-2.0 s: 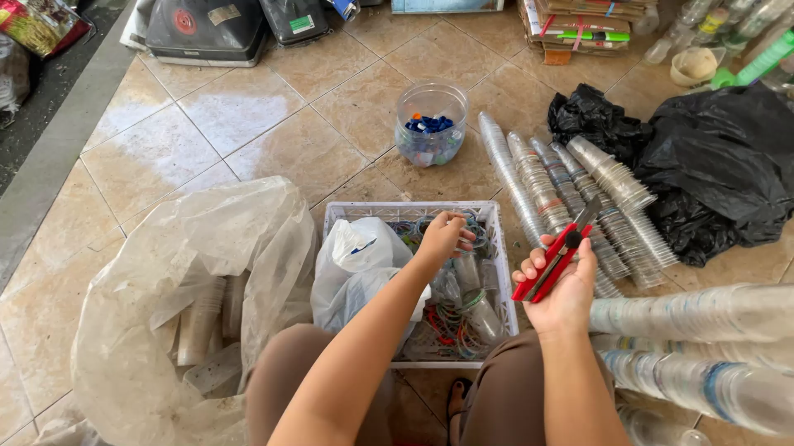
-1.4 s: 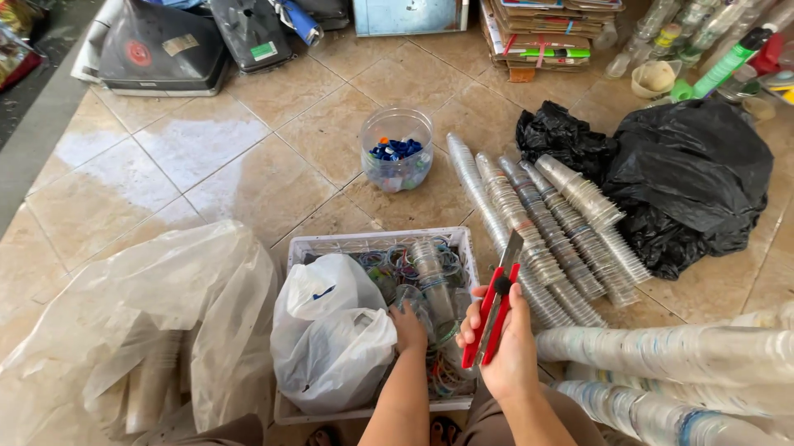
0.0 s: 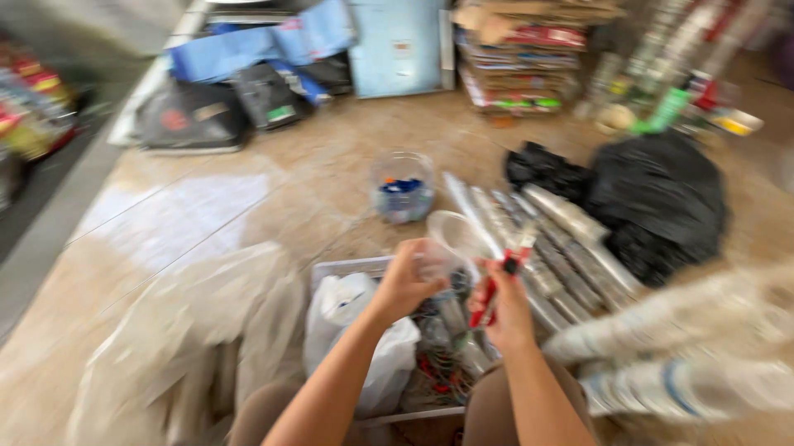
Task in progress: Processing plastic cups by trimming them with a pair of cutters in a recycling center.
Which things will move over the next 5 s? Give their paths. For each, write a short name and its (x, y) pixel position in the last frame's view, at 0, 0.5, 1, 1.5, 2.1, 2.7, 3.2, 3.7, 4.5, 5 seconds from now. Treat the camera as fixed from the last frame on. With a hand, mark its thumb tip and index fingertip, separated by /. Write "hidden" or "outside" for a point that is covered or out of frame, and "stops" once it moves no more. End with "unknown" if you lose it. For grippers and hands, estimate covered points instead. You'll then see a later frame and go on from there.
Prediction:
red utility cutter: (500, 279) (510, 282) (491, 286) (497, 280) (493, 279) (474, 295) (469, 304) (476, 309) (467, 314) (475, 303)
clear plastic cup: (452, 244) (457, 284) (450, 298) (450, 297) (443, 282) (423, 277) (427, 284) (427, 282) (425, 276) (436, 279)
left hand: (449, 288)/(433, 244) (456, 321)/(444, 243) (455, 333)/(453, 261) (460, 346)/(458, 258) (462, 322)/(440, 245) (425, 274)/(395, 224) (430, 268)/(415, 249) (448, 311)/(423, 234) (440, 287)/(420, 221) (458, 281)/(429, 233)
right hand: (493, 261)/(481, 260) (482, 284)/(487, 274) (472, 289)/(472, 282) (479, 280)/(480, 278) (476, 286)/(476, 284) (486, 282)/(463, 283) (478, 279)/(465, 273) (489, 285)/(469, 297) (477, 286)/(458, 298) (484, 276)/(468, 292)

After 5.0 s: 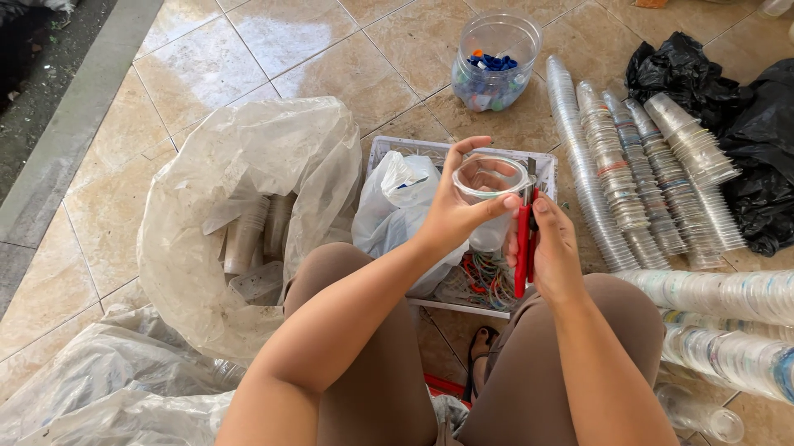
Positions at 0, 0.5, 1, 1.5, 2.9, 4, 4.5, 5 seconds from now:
left hand: (515, 203)/(485, 138) (512, 189)/(478, 139) (509, 190)/(473, 137) (509, 200)/(484, 144) (509, 188)/(478, 137) (498, 176)/(479, 145) stops

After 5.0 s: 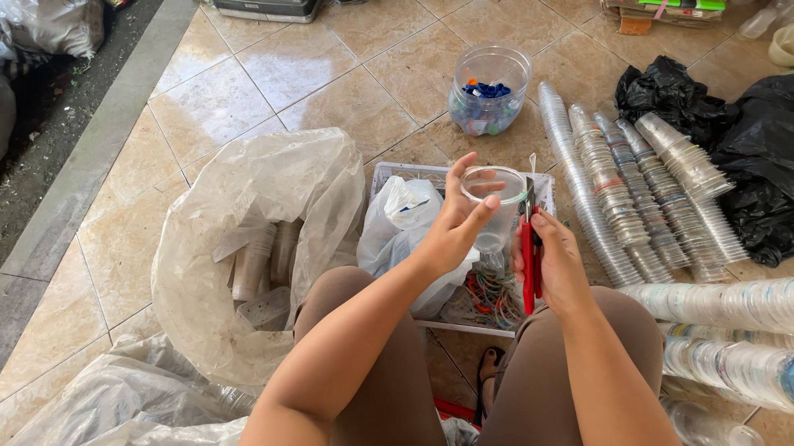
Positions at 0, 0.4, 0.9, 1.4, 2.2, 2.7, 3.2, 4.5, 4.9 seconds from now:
clear plastic cup: (493, 207) (486, 213) (488, 211) (485, 216) (480, 215) (483, 221) (483, 220) (481, 215) (478, 213)
left hand: (494, 198)/(473, 156) (510, 255)/(490, 153) (510, 245)/(491, 161) (502, 226)/(483, 163) (496, 218)/(482, 161) (500, 209)/(486, 166) (507, 210)/(480, 169) (490, 201)/(467, 167) (489, 198)/(461, 168)
right hand: (538, 213)/(521, 231) (529, 233)/(509, 252) (533, 229)/(513, 248) (537, 220)/(513, 241) (528, 224)/(507, 247) (529, 221)/(509, 247) (529, 216)/(509, 242) (527, 211)/(507, 239) (522, 213)/(506, 241)

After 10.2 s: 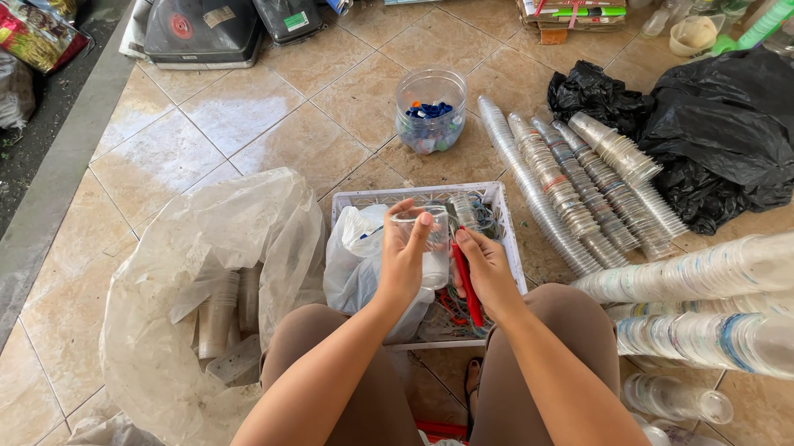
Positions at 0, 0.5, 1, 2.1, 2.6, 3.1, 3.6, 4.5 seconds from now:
red utility cutter: (464, 268) (469, 265) (476, 256) (485, 265) (490, 264) (491, 267) (479, 267) (477, 266)
clear plastic cup: (423, 244) (430, 246) (422, 242) (435, 233) (440, 236) (440, 240) (447, 274) (447, 274)
small white plastic bag of scraps: (361, 266) (361, 266) (361, 266) (361, 266) (361, 266) (361, 266) (361, 266) (385, 271)
left hand: (425, 214)/(412, 200) (436, 220)/(414, 203) (423, 213)/(406, 199) (459, 250)/(427, 202) (467, 255)/(429, 207) (469, 256)/(427, 215) (414, 254)/(377, 217) (417, 340)/(397, 292)
right hand: (463, 230)/(451, 258) (467, 228)/(457, 255) (485, 223)/(466, 244) (468, 240)/(468, 238) (474, 241)/(475, 242) (477, 241)/(474, 239) (464, 239)/(464, 242) (454, 255)/(455, 259)

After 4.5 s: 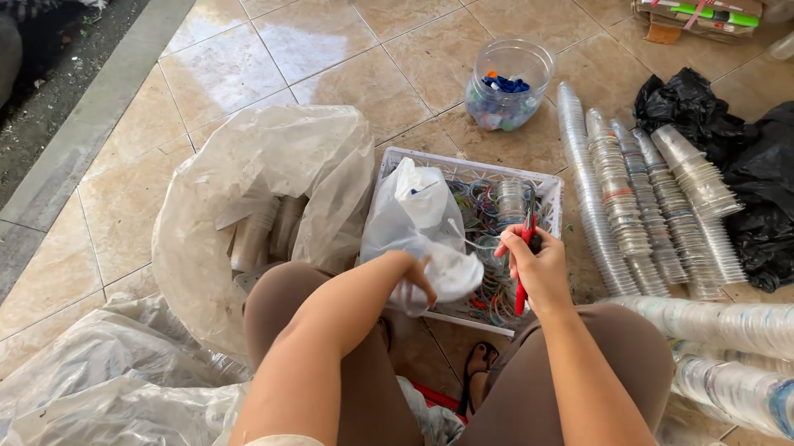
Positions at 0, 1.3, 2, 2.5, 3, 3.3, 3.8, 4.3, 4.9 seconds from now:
red utility cutter: (526, 251) (487, 238) (441, 255) (443, 253) (459, 248) (460, 245) (464, 239) (469, 229) (473, 224)
small white plastic bag of scraps: (419, 233) (415, 229) (400, 229) (405, 228) (396, 228) (400, 224) (399, 228) (406, 227) (405, 221)
left hand: (434, 308)/(423, 257) (398, 316)/(399, 286) (373, 318)/(371, 288) (378, 317)/(369, 287) (360, 293)/(348, 263) (366, 292)/(369, 234) (372, 274)/(357, 218) (386, 255)/(370, 214) (386, 255)/(372, 218)
right hand: (505, 234)/(504, 239) (472, 236)/(470, 241) (422, 254)/(428, 249) (417, 241)/(417, 235) (439, 228)/(436, 223) (439, 226)/(436, 220) (444, 223)/(439, 213) (449, 216)/(444, 203) (453, 214)/(449, 205)

